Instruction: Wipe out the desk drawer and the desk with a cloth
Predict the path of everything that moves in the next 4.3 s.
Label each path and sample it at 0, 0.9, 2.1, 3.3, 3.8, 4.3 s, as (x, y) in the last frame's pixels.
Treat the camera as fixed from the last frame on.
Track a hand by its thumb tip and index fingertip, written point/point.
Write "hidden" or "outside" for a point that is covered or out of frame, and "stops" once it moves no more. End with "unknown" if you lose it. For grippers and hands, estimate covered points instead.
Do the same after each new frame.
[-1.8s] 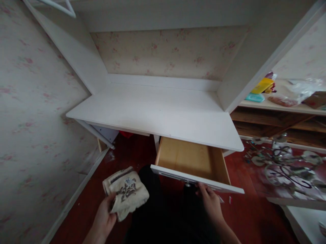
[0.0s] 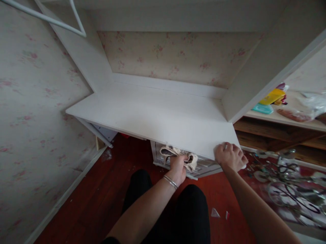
cream patterned cloth: (179, 156) hidden (206, 166) hidden (208, 171) (168, 160)

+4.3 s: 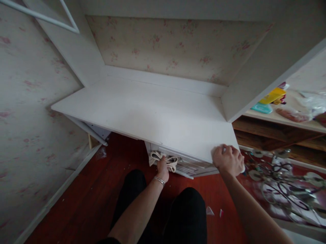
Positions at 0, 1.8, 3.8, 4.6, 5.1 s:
cream patterned cloth: (163, 161) (160, 157) (157, 156) (166, 128) (166, 122)
left hand: (165, 155)/(166, 155) (164, 152)/(162, 151) (162, 152)/(158, 149) (165, 137)/(173, 128) (171, 140)/(174, 128)

